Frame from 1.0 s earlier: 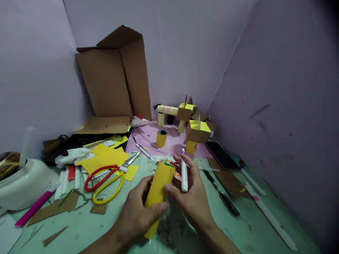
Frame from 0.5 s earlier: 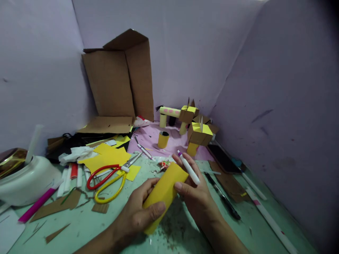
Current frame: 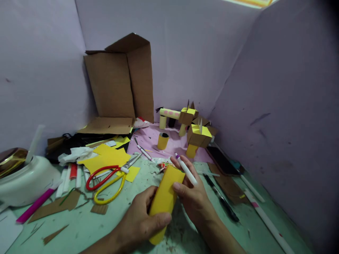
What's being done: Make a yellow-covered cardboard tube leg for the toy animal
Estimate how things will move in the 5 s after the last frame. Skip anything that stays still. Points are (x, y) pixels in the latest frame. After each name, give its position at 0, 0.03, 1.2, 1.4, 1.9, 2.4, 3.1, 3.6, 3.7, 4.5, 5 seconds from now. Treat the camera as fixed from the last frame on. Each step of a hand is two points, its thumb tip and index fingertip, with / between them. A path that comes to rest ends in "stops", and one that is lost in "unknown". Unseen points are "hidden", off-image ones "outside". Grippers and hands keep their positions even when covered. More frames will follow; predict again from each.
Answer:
long yellow-covered cardboard tube: (165, 202) (165, 203) (158, 198) (159, 200) (161, 206) (157, 195) (158, 201) stops
white marker with purple tip: (186, 170) (187, 170) (207, 168) (199, 169) (187, 171) (207, 169) (203, 181) (198, 179) (198, 179) (197, 178) (197, 177)
right hand: (175, 185)/(182, 158) (175, 185)/(181, 158) (201, 162)/(196, 158) (186, 169)/(191, 158) (175, 188)/(179, 162) (197, 164)/(195, 157) (191, 177)/(187, 175) (187, 177)/(183, 175) (186, 176)/(183, 175) (186, 175)/(183, 174) (187, 173)/(183, 175)

